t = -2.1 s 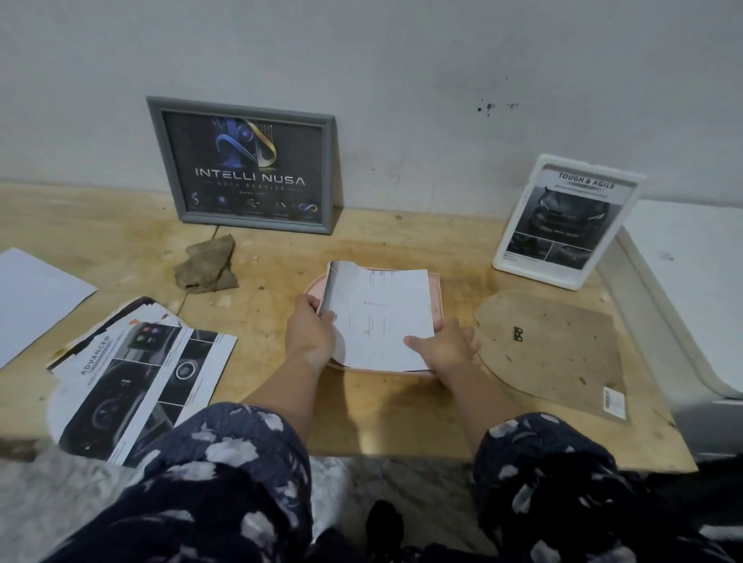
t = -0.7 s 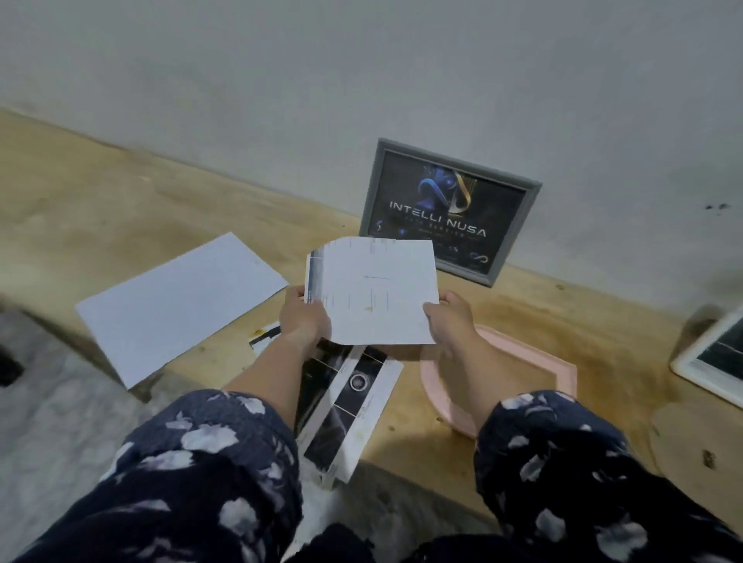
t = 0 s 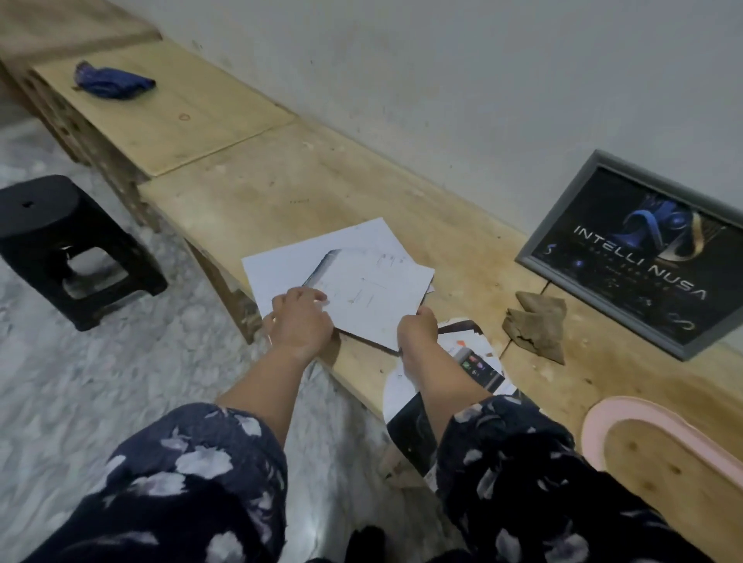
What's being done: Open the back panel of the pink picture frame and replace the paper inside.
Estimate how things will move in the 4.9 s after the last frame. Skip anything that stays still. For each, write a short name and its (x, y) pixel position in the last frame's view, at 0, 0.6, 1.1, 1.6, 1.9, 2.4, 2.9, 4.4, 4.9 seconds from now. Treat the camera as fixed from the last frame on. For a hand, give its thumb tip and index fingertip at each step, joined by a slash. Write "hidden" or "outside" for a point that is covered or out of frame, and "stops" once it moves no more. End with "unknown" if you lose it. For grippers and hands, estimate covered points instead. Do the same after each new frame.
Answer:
white paper insert with dark edge strip: (366, 295) (347, 267) stops
arch-cut car brochure page: (447, 400) (446, 424) (458, 430) (510, 410) (634, 429) (715, 517) (709, 517) (735, 518) (735, 518)
left hand: (317, 310)/(323, 295) (393, 322)/(378, 300) (449, 391)/(419, 342) (464, 337)/(474, 328) (564, 343)/(560, 328) (645, 468)/(631, 427) (649, 498)/(630, 435) outside outside
right hand: (406, 323)/(407, 312) (474, 343)/(465, 325) (489, 415)/(520, 386) (595, 379)/(625, 372) (692, 454)/(742, 449) outside outside outside outside

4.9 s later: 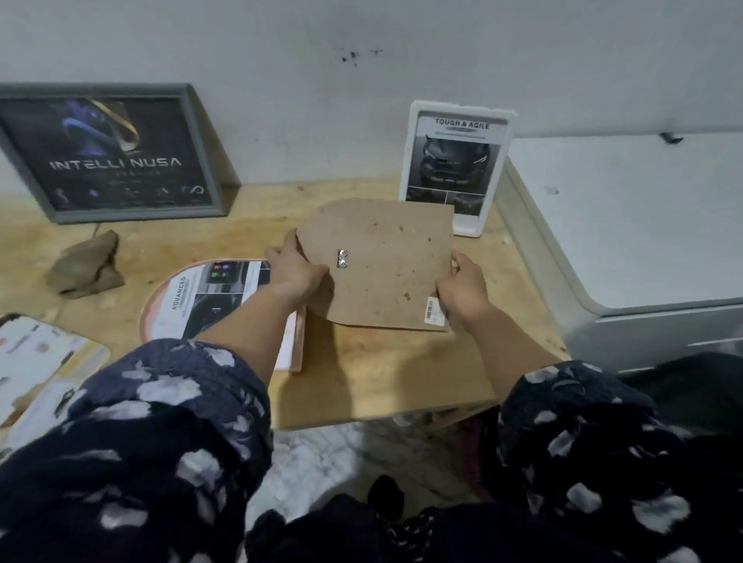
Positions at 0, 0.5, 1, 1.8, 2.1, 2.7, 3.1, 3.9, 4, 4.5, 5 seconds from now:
brown arched backing board: (377, 262) (264, 287) (249, 299) (247, 310) (251, 313) (256, 319) (258, 323) (257, 317) stops
left hand: (323, 264)/(298, 229) (194, 323)/(160, 276) (179, 345)/(142, 287) (181, 356)/(162, 312) (183, 357)/(167, 296) (180, 353)/(198, 289) (178, 354)/(201, 279) (158, 347)/(174, 297) (158, 348)/(178, 294) (161, 343)/(178, 293) (157, 349)/(180, 296)
right hand: (444, 285)/(438, 251) (315, 315)/(326, 272) (299, 337)/(304, 289) (299, 349)/(298, 315) (301, 350)/(297, 318) (279, 347)/(274, 286) (282, 339)/(257, 272) (199, 349)/(218, 291) (199, 351)/(220, 289) (186, 362)/(215, 294) (191, 387)/(194, 383)

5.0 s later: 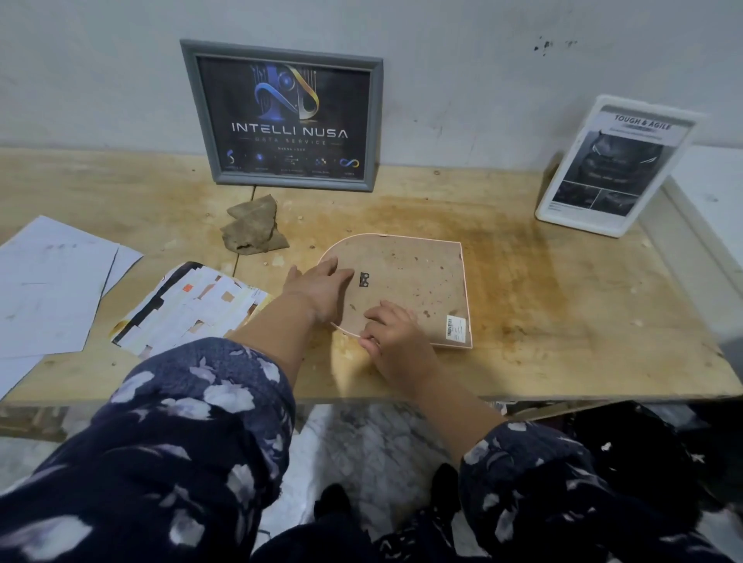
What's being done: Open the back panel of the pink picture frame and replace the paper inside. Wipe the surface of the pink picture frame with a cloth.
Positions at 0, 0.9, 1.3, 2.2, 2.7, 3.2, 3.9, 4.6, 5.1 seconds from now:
arch-cut car brochure page: hidden (289, 202) (184, 243) (154, 256) (343, 250) (425, 268) stops
pink arched picture frame: (394, 290) (290, 205) (181, 247) (155, 256) (343, 255) (427, 271) stops
crumpled brown cloth: (253, 226) hidden hidden (290, 230) (402, 262) (524, 298) (476, 267) (504, 355) (473, 280)
left hand: (332, 310)/(349, 263) (209, 223)/(236, 238) (84, 253)/(120, 272) (76, 283)/(104, 287) (278, 250)/(290, 262) (370, 249)/(371, 265) (440, 326)/(373, 286) (439, 326)/(373, 289) (412, 326)/(369, 289)
right hand: (366, 349)/(369, 346) (343, 145)/(318, 149) (262, 195)/(247, 200) (269, 212)/(272, 208) unknown

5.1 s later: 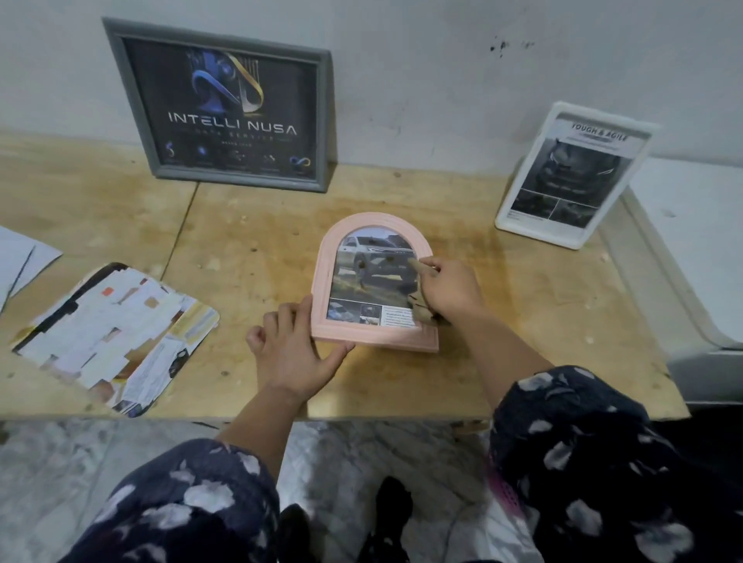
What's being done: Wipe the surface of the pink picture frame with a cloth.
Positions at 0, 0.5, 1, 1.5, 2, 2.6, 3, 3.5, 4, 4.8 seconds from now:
crumpled brown cloth: (420, 290) (392, 259) (394, 325) (367, 262) (382, 322) (388, 263) (375, 244) (361, 287) (390, 271) (356, 328)
right hand: (423, 264)/(416, 261) (400, 265)/(389, 242) (395, 311)/(382, 313) (376, 262)/(367, 245) (373, 302)/(363, 303) (398, 243)/(384, 230) (387, 244)/(379, 236) (364, 283)/(360, 277) (367, 239)/(364, 243) (339, 303)/(318, 310)

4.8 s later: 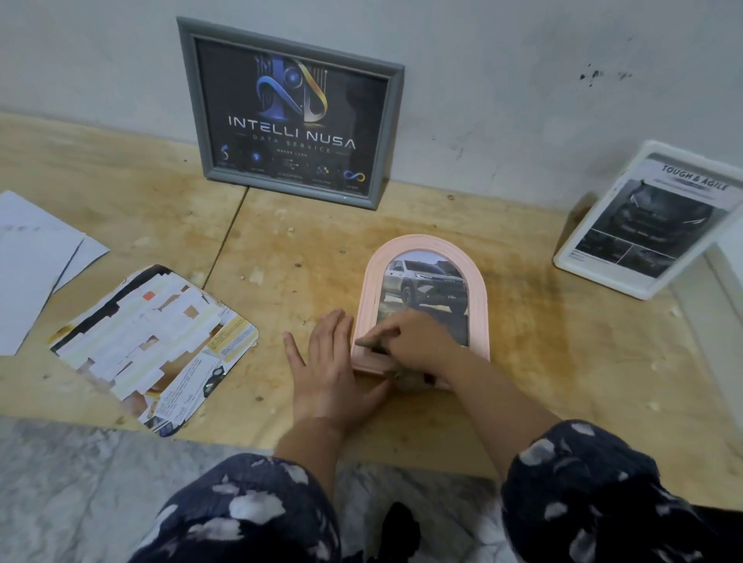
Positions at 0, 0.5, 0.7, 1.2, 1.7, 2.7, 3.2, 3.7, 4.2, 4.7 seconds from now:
crumpled brown cloth: (401, 366) (399, 315) (392, 311) (391, 311) (387, 320) (381, 272) (376, 345) (389, 342) (371, 344) (369, 349)
right hand: (384, 336)/(361, 340) (385, 276)/(381, 275) (385, 280)/(374, 283) (399, 283)/(384, 282) (388, 301)/(373, 309) (390, 263)/(371, 256) (374, 333)/(362, 339) (391, 321)/(381, 340) (374, 325)/(376, 335) (372, 329)/(372, 346)

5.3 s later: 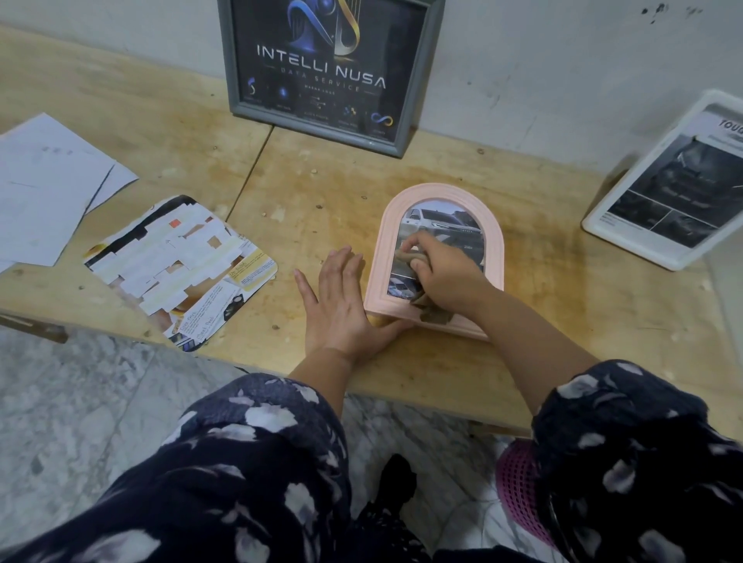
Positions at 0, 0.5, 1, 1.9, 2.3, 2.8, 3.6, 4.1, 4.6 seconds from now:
crumpled brown cloth: (427, 293) (449, 284) (486, 213) (422, 241) (492, 223) (482, 222) (401, 205) (392, 277) (395, 323)
left hand: (415, 313)/(356, 252) (395, 274)/(359, 247) (405, 221)/(382, 208) (397, 218)/(373, 199) (404, 222)/(378, 206) (393, 222)/(386, 213) (416, 282)/(365, 233) (407, 311)/(346, 231) (382, 311)/(332, 250)
right hand: (413, 255)/(400, 251) (451, 231)/(442, 245) (487, 188)/(486, 189) (396, 213)/(386, 214) (486, 188)/(476, 191) (484, 202)/(472, 208) (403, 198)/(396, 200) (384, 264)/(375, 267) (388, 303)/(366, 299)

